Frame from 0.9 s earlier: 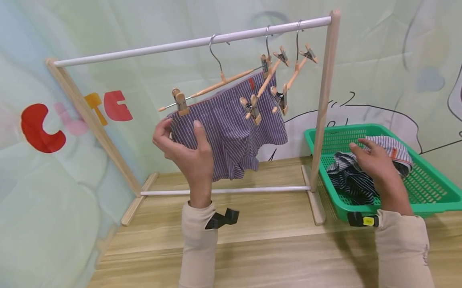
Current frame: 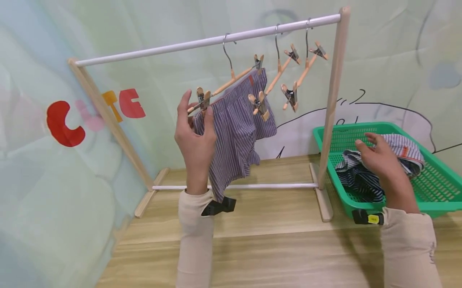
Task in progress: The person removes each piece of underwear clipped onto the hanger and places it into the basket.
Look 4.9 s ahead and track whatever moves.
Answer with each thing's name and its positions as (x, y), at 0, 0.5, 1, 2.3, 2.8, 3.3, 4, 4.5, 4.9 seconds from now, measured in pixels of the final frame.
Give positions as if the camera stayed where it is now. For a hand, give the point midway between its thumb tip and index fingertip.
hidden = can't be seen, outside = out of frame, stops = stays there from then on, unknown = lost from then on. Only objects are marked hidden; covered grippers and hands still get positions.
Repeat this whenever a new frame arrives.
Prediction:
purple striped boxer shorts: (235, 128) (237, 129) (241, 129) (245, 129) (245, 127) (249, 132) (254, 143) (259, 152) (260, 153)
wooden clip hanger: (233, 80) (234, 80) (236, 81) (233, 74) (234, 73) (238, 78) (242, 94) (249, 108) (251, 110)
left hand: (192, 101) (201, 98) (207, 92) (203, 89) (203, 90) (206, 97) (210, 111) (218, 120) (219, 121)
right hand: (352, 135) (341, 136) (336, 137) unknown

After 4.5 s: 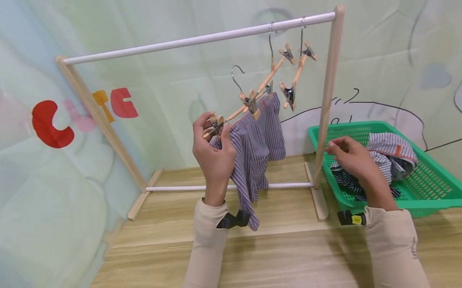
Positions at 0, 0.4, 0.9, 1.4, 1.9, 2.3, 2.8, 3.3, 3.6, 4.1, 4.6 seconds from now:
purple striped boxer shorts: (254, 152) (255, 154) (255, 157) (253, 163) (255, 165) (261, 168) (264, 170) (265, 171) (267, 171) stops
wooden clip hanger: (243, 107) (245, 110) (250, 116) (253, 126) (258, 133) (268, 139) (274, 141) (276, 140) stops
left hand: (212, 120) (213, 121) (208, 122) (207, 128) (210, 131) (219, 133) (227, 135) (227, 134) (228, 134) stops
right hand: (318, 143) (317, 144) (316, 144) (314, 144) (316, 140) (320, 134) (311, 138) (314, 138) (317, 135) (319, 132) (322, 132)

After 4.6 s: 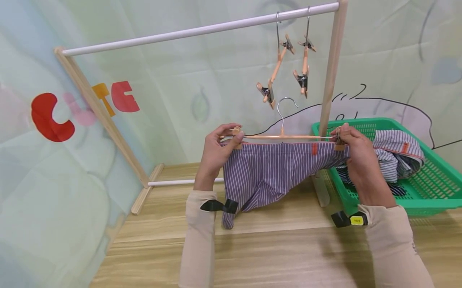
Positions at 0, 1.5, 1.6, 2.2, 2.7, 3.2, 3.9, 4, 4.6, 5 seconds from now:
purple striped boxer shorts: (273, 168) (272, 169) (272, 170) (272, 170) (270, 174) (261, 184) stops

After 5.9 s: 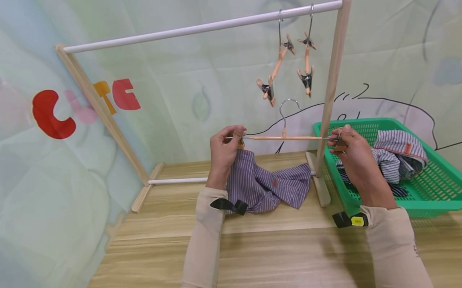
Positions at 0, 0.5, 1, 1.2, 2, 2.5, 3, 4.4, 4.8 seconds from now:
wooden clip hanger: (284, 138) (285, 138) (283, 136) (280, 135) (257, 125) (250, 116) (252, 108) (241, 75) (240, 69)
left hand: (235, 128) (235, 128) (232, 127) (229, 127) (210, 122) (203, 119) (209, 117) (203, 85) (202, 78)
right hand: (327, 130) (327, 130) (324, 128) (322, 128) (320, 128) (315, 130) (311, 132) stops

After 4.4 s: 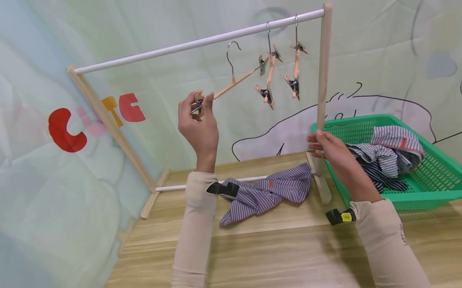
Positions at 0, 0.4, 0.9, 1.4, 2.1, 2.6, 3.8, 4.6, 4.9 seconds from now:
wooden clip hanger: (234, 83) (232, 77) (234, 74) (234, 68) (235, 75) (238, 76) stops
left hand: (200, 95) (198, 88) (198, 85) (199, 79) (199, 81) (197, 83) (193, 107) (195, 119) (202, 126)
right hand: (304, 133) (304, 134) (306, 134) (305, 134) (303, 135) (302, 136) (293, 143) (278, 157) (275, 164)

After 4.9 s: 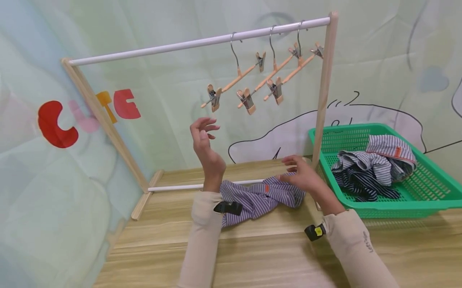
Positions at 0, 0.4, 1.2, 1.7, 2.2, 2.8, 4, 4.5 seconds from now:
purple striped boxer shorts: (261, 198) (261, 198) (261, 198) (261, 198) (264, 197) (260, 200) (273, 181) (285, 168)
left hand: (199, 126) (211, 135) (213, 135) (222, 136) (227, 136) (228, 137) (230, 137) (232, 137)
right hand: (271, 168) (268, 173) (267, 181) (263, 186) (264, 196) (270, 193) (283, 161) (297, 150)

